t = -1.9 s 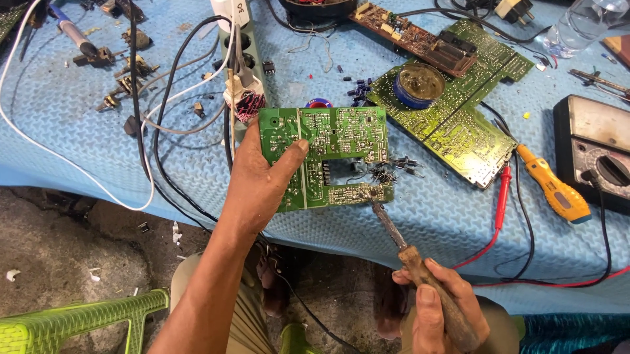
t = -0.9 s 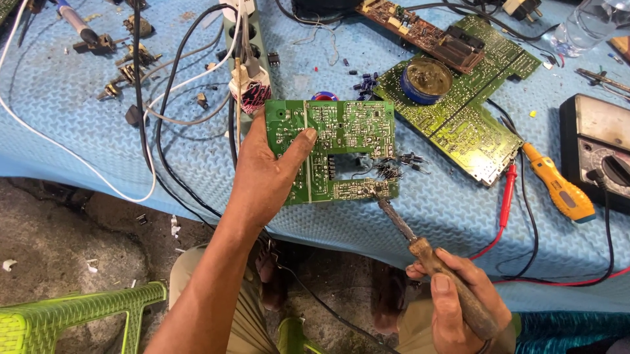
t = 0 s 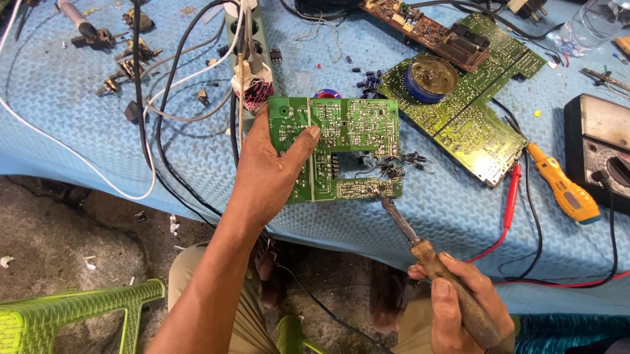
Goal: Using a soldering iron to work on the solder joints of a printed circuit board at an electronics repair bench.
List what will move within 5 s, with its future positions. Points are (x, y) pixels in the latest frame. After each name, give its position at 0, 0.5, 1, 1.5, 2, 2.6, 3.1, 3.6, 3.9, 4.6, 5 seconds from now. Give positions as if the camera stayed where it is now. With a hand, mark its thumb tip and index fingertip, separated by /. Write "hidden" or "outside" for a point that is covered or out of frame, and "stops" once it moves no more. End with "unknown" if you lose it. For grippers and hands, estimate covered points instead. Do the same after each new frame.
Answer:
wooden-handled soldering iron: (429, 259) (430, 260) (429, 261) (411, 270) (405, 269) (418, 267) stops
right hand: (442, 281)/(443, 256) (444, 282)/(443, 259) (443, 285)/(444, 262) (409, 294)/(425, 278) (397, 293)/(413, 278) (418, 289)/(431, 270) (423, 288)/(435, 271) (423, 289)/(436, 273) (422, 287)/(433, 270) (421, 286)/(430, 268) (429, 282)/(434, 263)

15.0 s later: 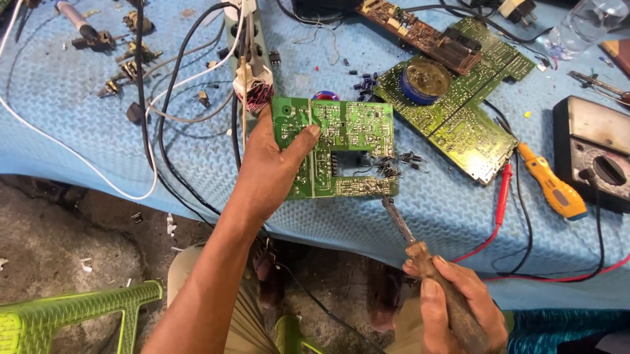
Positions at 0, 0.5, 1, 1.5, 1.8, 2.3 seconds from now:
wooden-handled soldering iron: (423, 262) (426, 265) (416, 263) (411, 260) stops
right hand: (429, 279)/(436, 261) (433, 281)/(438, 263) (427, 283)/(429, 263) (419, 278)/(422, 257) (418, 273)/(422, 253) (420, 273)/(424, 252)

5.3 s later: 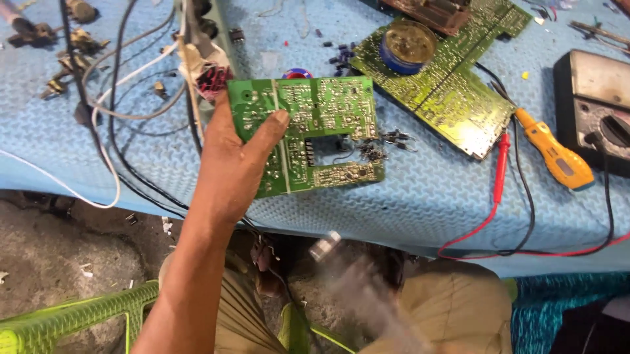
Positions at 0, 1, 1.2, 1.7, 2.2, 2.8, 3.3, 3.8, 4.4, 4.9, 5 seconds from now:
wooden-handled soldering iron: (346, 275) (457, 61) (457, 61) (441, 233) (417, 233) (415, 233) (403, 249) stops
right hand: outside/(516, 347) (465, 60)/(470, 38) (465, 58)/(462, 46) (469, 257)/(464, 224) (438, 253)/(433, 226) (436, 252)/(430, 224) (416, 275)/(419, 244) stops

